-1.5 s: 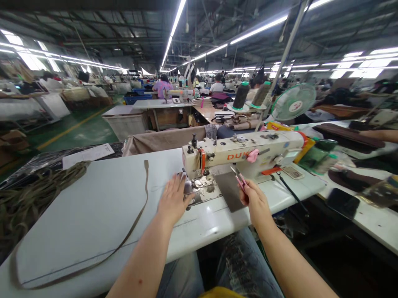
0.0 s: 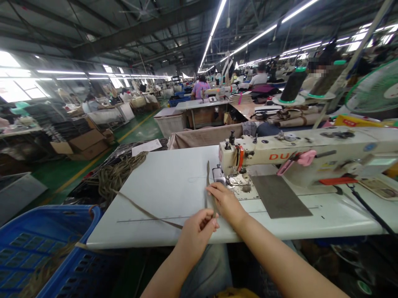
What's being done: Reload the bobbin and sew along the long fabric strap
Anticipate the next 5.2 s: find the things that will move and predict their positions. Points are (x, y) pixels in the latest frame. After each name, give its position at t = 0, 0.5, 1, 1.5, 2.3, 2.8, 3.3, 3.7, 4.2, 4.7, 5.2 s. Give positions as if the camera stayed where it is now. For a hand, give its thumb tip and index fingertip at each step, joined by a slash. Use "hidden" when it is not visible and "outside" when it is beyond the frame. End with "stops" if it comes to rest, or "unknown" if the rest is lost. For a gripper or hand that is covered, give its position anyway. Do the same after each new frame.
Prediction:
long olive fabric strap: (173, 224) (267, 272) (260, 263) (248, 239) (245, 235) (243, 235) (242, 237) (241, 238) (239, 235) (236, 230) (238, 226)
left hand: (216, 218)/(216, 221) outside (228, 217)/(230, 211) (227, 200)/(221, 181) (228, 201)/(225, 184) (226, 195)/(226, 183) (225, 194)/(226, 183) (225, 195)/(227, 185) (224, 196)/(226, 185) (227, 201)/(224, 183) (225, 199)/(222, 183)
right hand: (213, 193)/(203, 190) (220, 191)/(212, 186) (231, 201)/(223, 193) (234, 202)/(227, 197) (235, 198)/(228, 193) (234, 197)/(227, 190) (233, 197)/(227, 190) (232, 197)/(227, 189) (232, 197)/(227, 189) stops

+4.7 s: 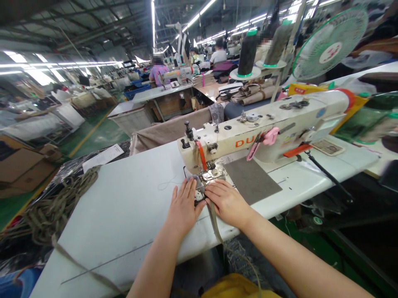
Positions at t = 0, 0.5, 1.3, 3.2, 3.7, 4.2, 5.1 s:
long olive fabric strap: (216, 230) (217, 225) (214, 228) (226, 250) (233, 243) (228, 236) (221, 229)
left hand: (203, 199)/(197, 180) (201, 198)/(195, 181) (212, 211)/(211, 209) unknown
right hand: (208, 199)/(202, 194) (207, 196)/(202, 191) (207, 196)/(202, 192) (209, 199)/(209, 199) (210, 204)/(207, 199) (208, 205)/(204, 199) (208, 204)/(203, 198)

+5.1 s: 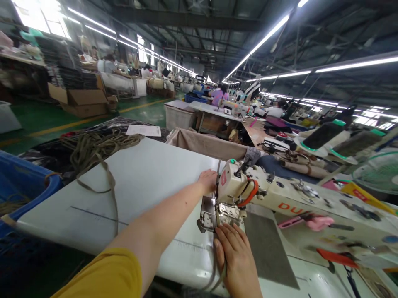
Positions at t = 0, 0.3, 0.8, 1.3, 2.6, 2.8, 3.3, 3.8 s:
long olive fabric strap: (219, 277) (221, 276) (220, 274) (194, 256) (193, 255) (200, 260) (204, 288) (203, 282)

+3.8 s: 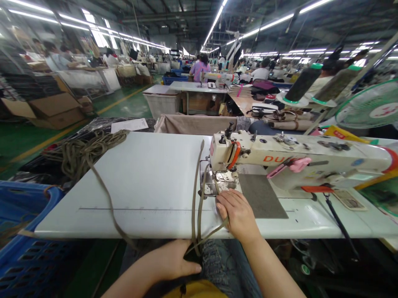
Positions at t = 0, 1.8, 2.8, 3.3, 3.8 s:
long olive fabric strap: (211, 233) (213, 237) (186, 216) (225, 249) (118, 180)
left hand: (198, 272)/(200, 243) (193, 258)/(198, 244) (117, 219)/(123, 216) outside (286, 195)/(298, 170)

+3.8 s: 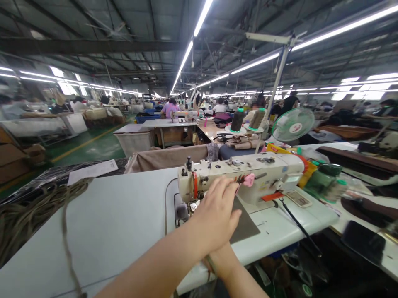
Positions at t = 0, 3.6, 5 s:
long olive fabric strap: (66, 244) (204, 287) (182, 297)
left hand: (236, 210)/(239, 186) outside outside

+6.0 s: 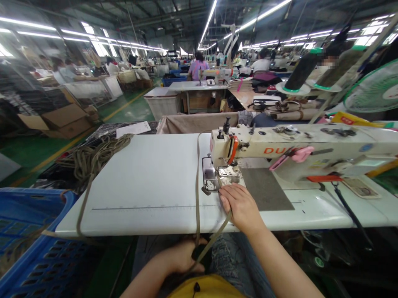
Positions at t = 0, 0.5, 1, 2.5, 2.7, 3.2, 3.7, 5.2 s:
long olive fabric strap: (216, 236) (217, 230) (217, 236) (219, 234) (219, 234) (219, 230) (217, 227) (232, 246)
left hand: (207, 269)/(209, 248) (207, 256)/(209, 255) unknown

